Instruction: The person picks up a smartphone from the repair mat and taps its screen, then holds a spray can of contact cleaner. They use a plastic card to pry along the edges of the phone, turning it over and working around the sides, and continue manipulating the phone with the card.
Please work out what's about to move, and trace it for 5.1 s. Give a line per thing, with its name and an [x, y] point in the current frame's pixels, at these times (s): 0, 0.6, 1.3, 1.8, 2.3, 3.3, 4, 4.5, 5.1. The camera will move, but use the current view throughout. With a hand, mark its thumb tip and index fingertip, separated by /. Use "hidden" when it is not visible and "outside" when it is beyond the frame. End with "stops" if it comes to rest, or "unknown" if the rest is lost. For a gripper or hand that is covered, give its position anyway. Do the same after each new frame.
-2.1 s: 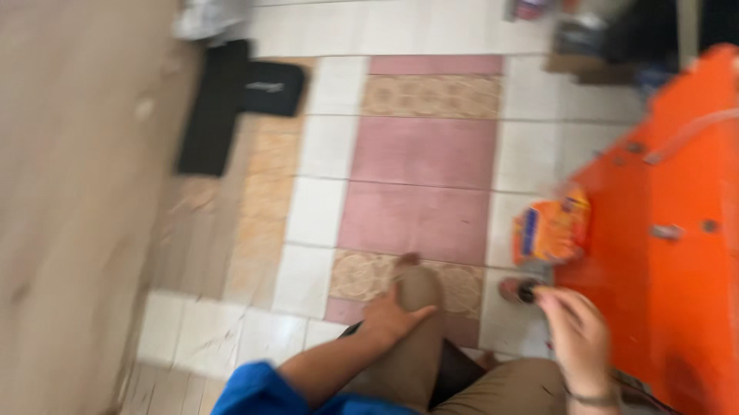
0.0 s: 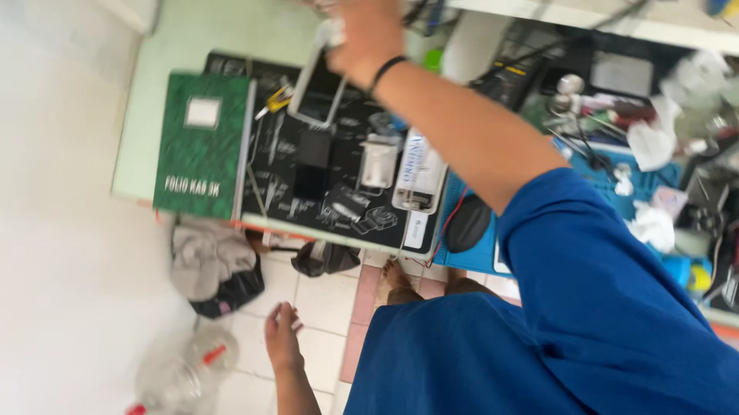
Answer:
green contact cleaner spray can: hidden [453, 324] [525, 358] [598, 365] [595, 385] outside outside outside outside
white plastic pry card: hidden hidden hidden [597, 253] [566, 338] outside outside outside outside
left hand: [286, 296]/[283, 295] [414, 332]/[398, 287] [480, 369]/[451, 331] [505, 374]/[487, 321] [496, 382]/[485, 323] outside outside outside outside
right hand: [334, 54]/[332, 13] [498, 284]/[486, 255] [644, 113]/[640, 110] [598, 243]/[601, 232] [558, 340]/[537, 312] outside outside outside outside

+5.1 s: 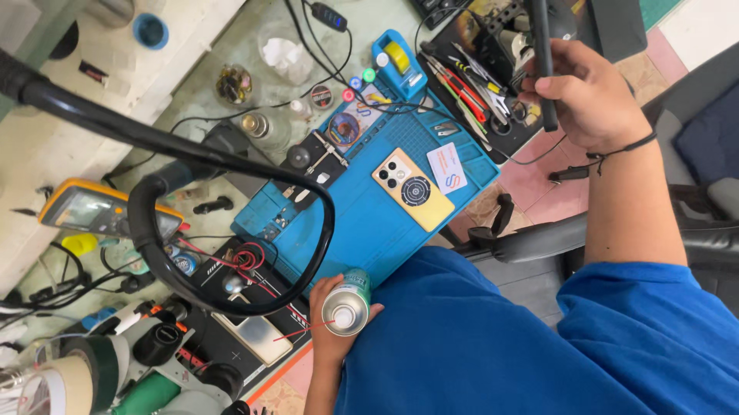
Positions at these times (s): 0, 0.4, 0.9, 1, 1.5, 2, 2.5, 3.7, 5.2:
green contact cleaner spray can: [348, 303] [347, 286] [335, 280] [334, 278] [336, 286] stops
flat black device: [543, 63] [522, 37] outside outside outside outside outside outside hidden
black office chair: [543, 254] [543, 254] [543, 254] [543, 254] [543, 254] [543, 254] [543, 254] hidden [539, 207]
left hand: [379, 308]/[339, 278] [374, 300]/[335, 268] [368, 295]/[332, 264] [367, 295]/[332, 264] [368, 289]/[330, 258] [370, 345]/[374, 342] [408, 357]/[412, 359] [321, 295]/[304, 279] [375, 287]/[367, 294]
right hand: [547, 85]/[536, 51] [514, 28]/[511, 6] unknown

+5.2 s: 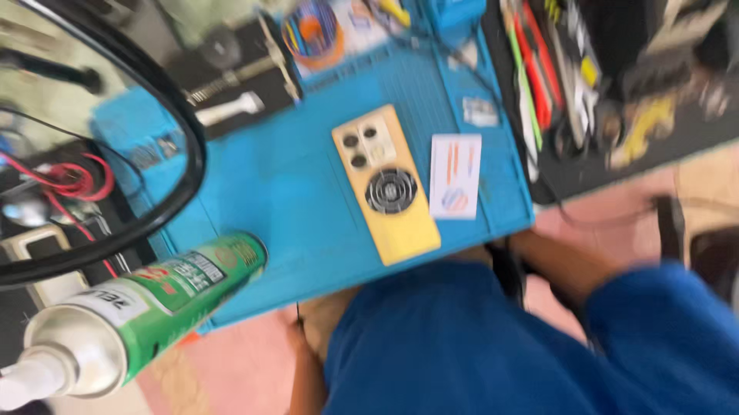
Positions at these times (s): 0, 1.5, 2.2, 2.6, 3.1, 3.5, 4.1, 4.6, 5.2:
green contact cleaner spray can: [144, 314] [144, 314] [144, 314] [137, 322] [134, 313] [33, 332] [79, 319] [66, 317] [66, 317]
gold smartphone: [387, 186] [387, 186] [387, 186] [380, 176] [335, 189] [334, 191] [342, 199] [350, 168] [392, 118]
black office chair: [543, 288] [507, 293] stops
left hand: [311, 294]/[301, 298] [337, 307]/[337, 274] [240, 337]/[172, 280] [266, 297]/[170, 245] [275, 283]/[202, 228] [201, 303]/[111, 245] [227, 308]/[131, 261] outside outside
right hand: [456, 232]/[452, 222] [401, 259]/[414, 219] [412, 235]/[430, 195] [375, 239]/[402, 164] [379, 240]/[352, 166] [380, 226]/[345, 147] [374, 203]/[371, 175] [388, 168]/[380, 136] [422, 102]/[411, 69]

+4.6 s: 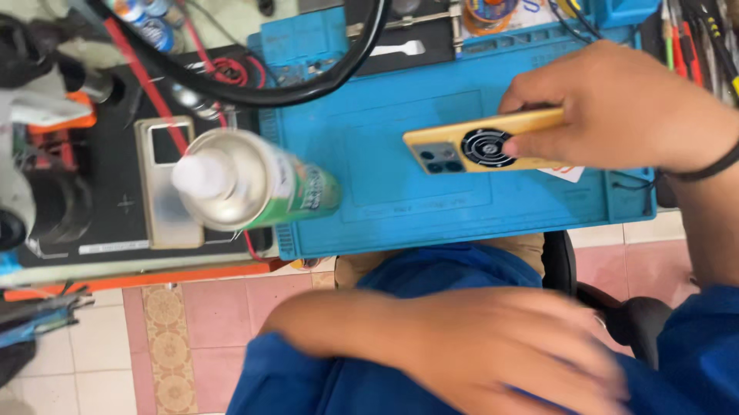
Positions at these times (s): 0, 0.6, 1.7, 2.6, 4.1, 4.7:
white plastic pry card: [563, 171] [563, 171] [563, 171] [563, 171] [563, 171] [572, 157]
gold smartphone: [487, 144] [522, 118] [490, 185] [490, 193] [487, 192] [490, 202]
left hand: outside outside [485, 209]/[514, 206] [478, 213]/[495, 197] [495, 229]/[504, 208] [482, 221]/[480, 193]
right hand: [518, 154]/[515, 126] [558, 108]/[555, 77] [539, 209]/[520, 157] [564, 178]/[516, 161] [545, 203]/[520, 177] [569, 165]/[596, 122]

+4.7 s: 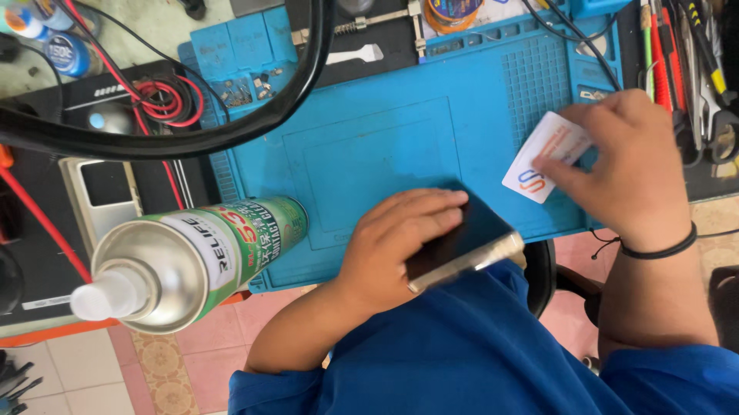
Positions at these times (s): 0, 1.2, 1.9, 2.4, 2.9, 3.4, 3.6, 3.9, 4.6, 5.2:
white plastic pry card: [547, 157] [559, 161] [565, 142] [561, 120] [579, 139] [613, 225] [610, 208] [616, 206] [607, 218] [545, 248]
gold smartphone: [462, 240] [403, 204] [414, 220] [418, 220] [433, 227] [443, 201] [442, 193] [452, 194] [457, 197] [461, 205]
left hand: [457, 244]/[452, 217] [416, 195]/[413, 167] [428, 209]/[428, 187] [433, 211]/[382, 146] [448, 217]/[408, 146] [455, 223]/[427, 164] [453, 217]/[432, 170] [458, 219]/[435, 172] [465, 222]/[448, 181] [465, 228]/[457, 190]
right hand: [545, 165]/[571, 120] [464, 178]/[481, 160] [474, 185]/[487, 173] [481, 182]/[488, 170] [495, 190]/[506, 174] [506, 218]/[505, 167] [518, 198]/[527, 172] [539, 203]/[543, 179] [553, 227]/[536, 187] [522, 264]/[526, 193]

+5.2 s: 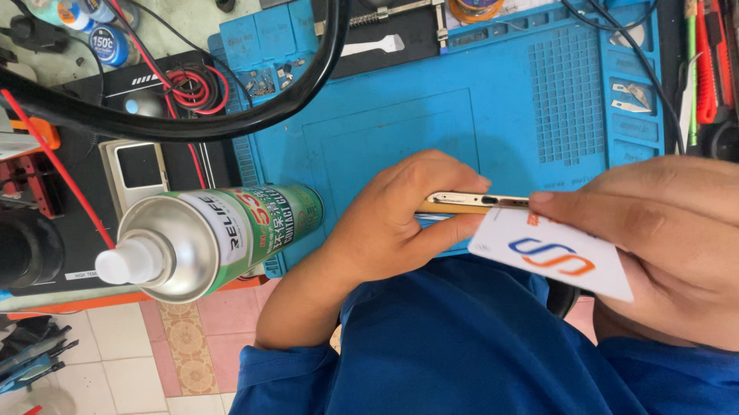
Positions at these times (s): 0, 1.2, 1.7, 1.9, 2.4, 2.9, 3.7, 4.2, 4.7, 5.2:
white plastic pry card: [552, 251] [483, 225] [443, 202] [429, 189] [398, 170] [610, 152] [588, 183] [570, 193] [569, 195] [555, 210]
gold smartphone: [473, 204] [469, 197] [454, 187] [450, 192] [443, 177] [454, 183] [475, 199] [477, 200] [469, 202] [456, 198]
left hand: [477, 227]/[469, 188] [492, 236]/[487, 188] [492, 221]/[477, 177] [492, 217]/[473, 173] [482, 206]/[467, 168] [474, 200]/[447, 150] [484, 217]/[476, 198] [488, 219]/[478, 198] [521, 204]/[484, 195] [509, 198]/[479, 199]
right hand: [534, 268]/[541, 193] [508, 240]/[501, 190] [490, 212]/[477, 176] [494, 201]/[475, 175] [457, 169]/[474, 164] [548, 175]/[541, 159] [512, 202]/[528, 181] [503, 208]/[516, 193] [501, 213]/[514, 195] [482, 222]/[491, 199]

